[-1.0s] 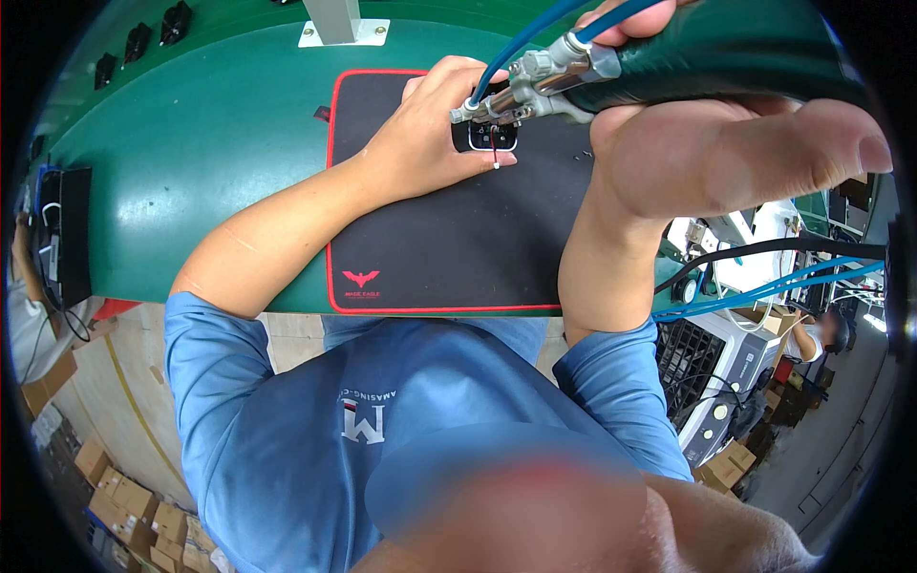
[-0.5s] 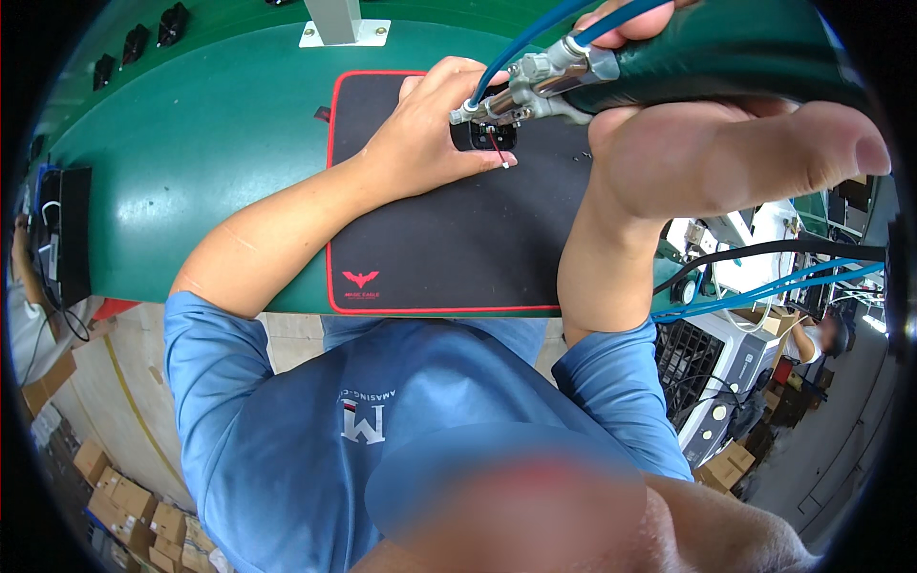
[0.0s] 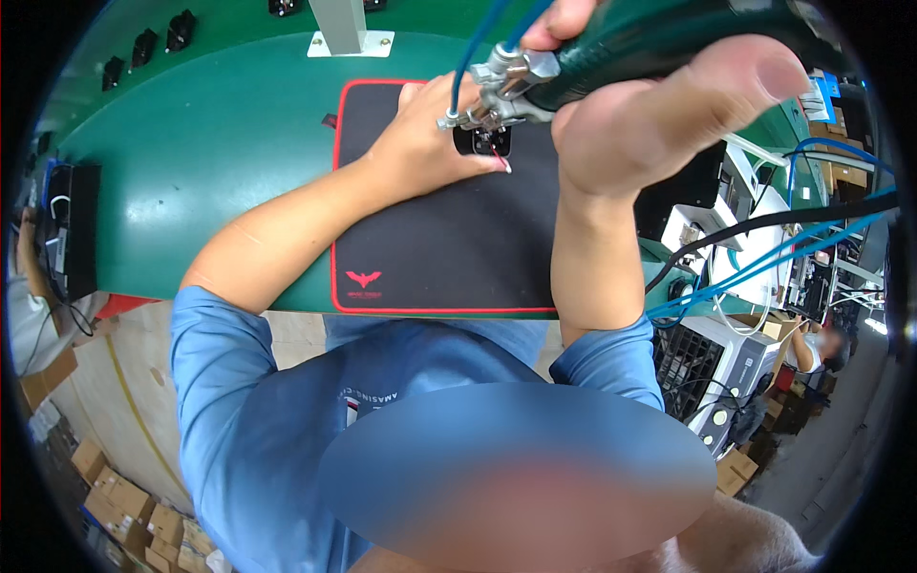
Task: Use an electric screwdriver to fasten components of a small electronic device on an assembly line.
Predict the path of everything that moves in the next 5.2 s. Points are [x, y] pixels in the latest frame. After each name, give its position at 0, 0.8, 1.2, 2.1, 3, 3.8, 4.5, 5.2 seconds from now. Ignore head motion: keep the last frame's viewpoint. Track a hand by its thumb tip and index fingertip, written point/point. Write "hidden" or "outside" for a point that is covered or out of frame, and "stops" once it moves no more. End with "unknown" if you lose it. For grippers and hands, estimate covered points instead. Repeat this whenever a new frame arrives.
green electric screwdriver: [616, 54] [808, 172] [819, 190] [698, 93] [682, 87] [661, 78] [646, 77] [794, 152]
small black electronic device: [483, 133] outside [431, 4] stops
small black electronic device: hidden [718, 112] [650, 71] [516, 127] [499, 123] [501, 137] [495, 138] [495, 124]
left hand: [498, 171]/[501, 90] [439, 22]/outside [569, 69]/[569, 9] [499, 162]/[497, 80] [503, 167]/[497, 86] [503, 176]/[505, 91] [505, 177]/[501, 93] [491, 155]/[503, 80]

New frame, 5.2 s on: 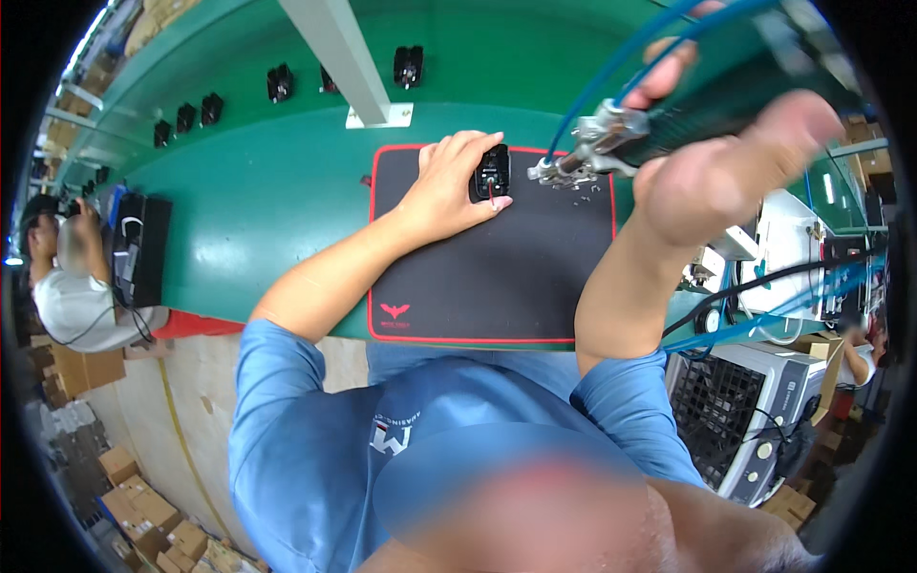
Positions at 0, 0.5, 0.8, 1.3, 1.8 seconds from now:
green electric screwdriver: [695, 103] [713, 64] [712, 55] [704, 54] [672, 66]
small black electronic device: [491, 172] [471, 70] stops
left hand: [501, 202]/[500, 133] [474, 97]/[472, 43] [451, 119]/[470, 64] outside/[786, 437] [782, 490]/[788, 473]
right hand: [845, 164]/[711, 11] [771, 77]/outside [735, 44]/[670, 17] [756, 50]/[670, 3] [778, 49]/outside

